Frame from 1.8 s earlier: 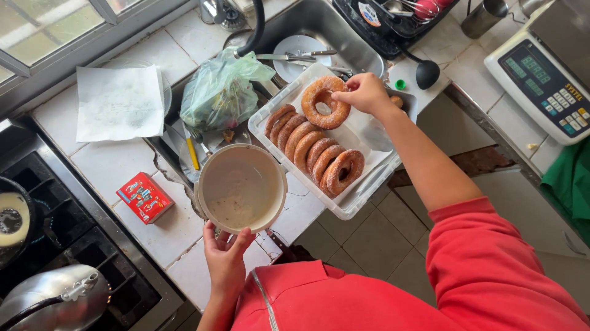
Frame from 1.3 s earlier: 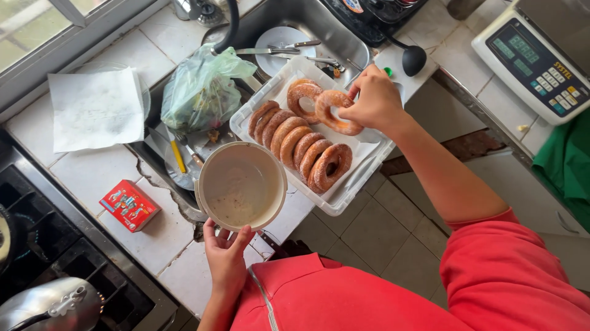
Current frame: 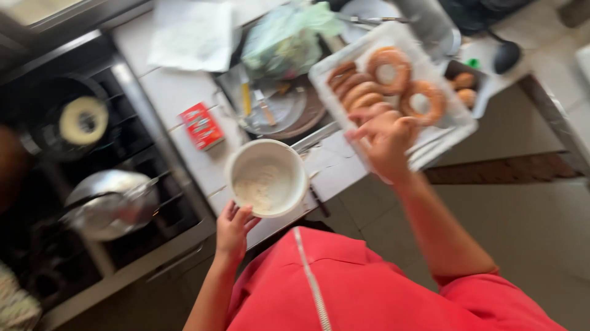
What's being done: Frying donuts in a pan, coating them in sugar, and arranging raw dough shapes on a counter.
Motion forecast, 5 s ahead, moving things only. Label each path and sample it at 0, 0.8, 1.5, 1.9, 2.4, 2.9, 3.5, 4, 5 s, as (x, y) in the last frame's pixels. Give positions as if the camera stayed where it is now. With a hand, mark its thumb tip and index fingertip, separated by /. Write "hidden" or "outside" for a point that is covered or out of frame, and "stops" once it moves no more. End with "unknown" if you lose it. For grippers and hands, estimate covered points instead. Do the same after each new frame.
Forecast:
white plastic sugar bowl: (267, 178) (222, 211) stops
black-handled fork: (315, 195) (315, 195) (315, 195) (315, 195) (315, 195) (315, 195) (317, 173) (59, 121) (78, 104)
plain dough ring donut: (84, 120) (84, 120) (84, 120) (84, 120) (84, 120) (84, 120) (84, 120) (84, 120) (63, 120)
left hand: (245, 203)/(245, 193) (214, 223)/(210, 186) (215, 236)/(221, 183) (236, 241)/(239, 196) (233, 236)/(232, 196) (208, 297)/(236, 235) outside outside outside
right hand: (356, 133)/(355, 136) (221, 221)/(227, 180) (245, 232)/(241, 199) (253, 237)/(241, 204) outside/(243, 262) outside/(220, 278) (316, 183)/(323, 182) (80, 123)/(95, 119) (96, 89)/(100, 91)

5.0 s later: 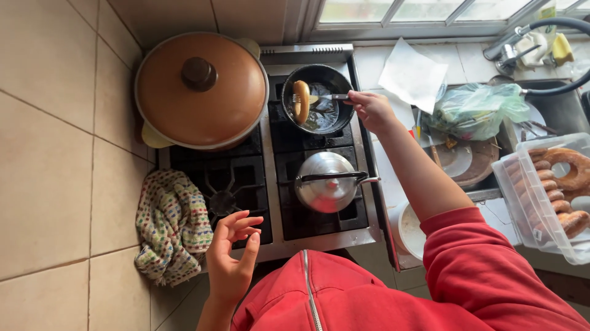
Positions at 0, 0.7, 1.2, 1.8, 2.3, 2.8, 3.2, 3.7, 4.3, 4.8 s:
black-handled fork: (330, 97) (342, 99) (350, 99) (340, 98) (369, 99) (452, 234) (444, 241) (451, 218) stops
plain dough ring donut: (301, 101) (313, 98) (325, 103) (309, 106) (337, 112) stops
left hand: (255, 235)/(247, 215) (262, 233)/(255, 214) (262, 234)/(256, 214) (262, 235)/(255, 216) (270, 217)/(283, 210) (325, 239)/(344, 243) (440, 268)/(453, 277) outside outside outside
right hand: (352, 92)/(349, 94) (369, 96)/(366, 99) (375, 93)/(373, 95) (346, 90)/(347, 92) (400, 111)/(398, 111) (463, 249)/(458, 245) (467, 258)/(469, 267) (589, 310)/outside outside outside

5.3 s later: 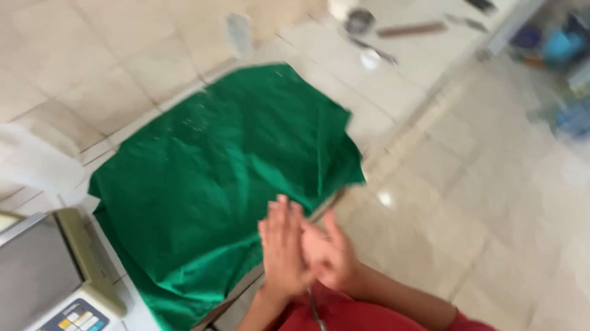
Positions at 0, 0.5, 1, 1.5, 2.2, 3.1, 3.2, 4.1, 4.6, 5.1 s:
left hand: (330, 263)/(307, 214) (328, 210)/(315, 170) (344, 216)/(315, 203) outside outside unknown
right hand: (321, 237)/(291, 202) (329, 202)/(314, 174) (316, 211)/(316, 213) outside outside unknown

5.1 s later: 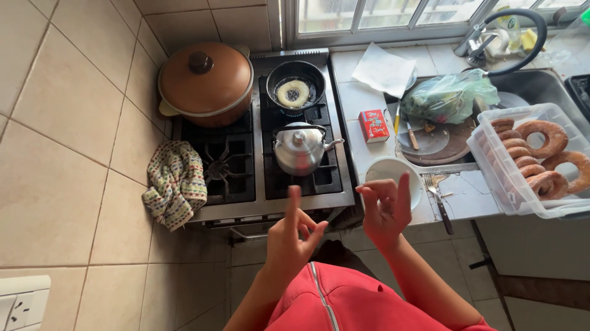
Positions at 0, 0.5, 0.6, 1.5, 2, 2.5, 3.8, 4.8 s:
black-handled fork: (440, 203) (440, 203) (440, 203) (440, 203) (440, 203) (440, 203) (436, 180) (404, 124)
left hand: (322, 223)/(284, 184) (339, 246)/(317, 198) (338, 244)/(317, 198) (327, 236)/(320, 209) (335, 273)/(336, 262) (306, 234)/(298, 259) (323, 179)/(310, 195) (328, 143)/(309, 154)
right hand: (366, 192)/(404, 173) (326, 217)/(321, 191) (326, 218)/(320, 193) (330, 223)/(346, 187) (321, 248)/(319, 243) (334, 216)/(342, 240) (417, 182)/(425, 190) (411, 129)/(413, 123)

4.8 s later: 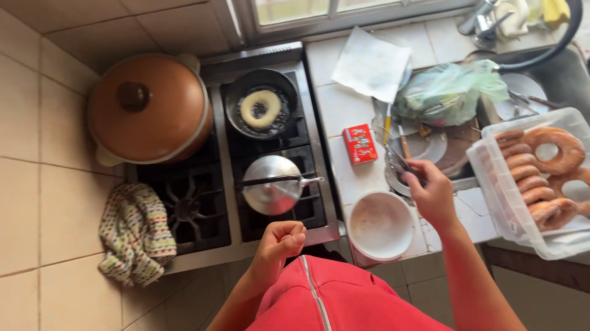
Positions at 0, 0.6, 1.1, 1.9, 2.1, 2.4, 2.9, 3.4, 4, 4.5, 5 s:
black-handled fork: (398, 159) (262, 102) (276, 101) (275, 110) (287, 121) (329, 132) (447, 232) (437, 225) stops
left hand: (301, 237)/(280, 245) (231, 244)/(221, 256) (220, 237)/(215, 251) (237, 236)/(218, 249) (237, 238)/(217, 249) (257, 249)/(239, 254) (308, 237)/(285, 240) (383, 246)/(360, 248) (365, 262)/(353, 250) outside/(282, 322) outside
right hand: (406, 175)/(408, 165) (269, 95)/(271, 97) (306, 91)/(301, 94) (285, 113)/(290, 108) (295, 128)/(298, 123) (339, 140)/(344, 136) (449, 249)/(446, 256) (458, 236)/(464, 242) (355, 244)/(349, 214) (275, 301)/(267, 271) outside/(286, 299)

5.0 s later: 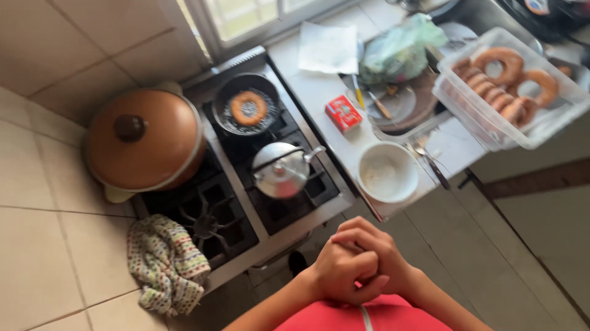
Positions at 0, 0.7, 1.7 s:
left hand: (384, 278)/(359, 275) outside outside
right hand: (349, 268)/(338, 238) outside outside

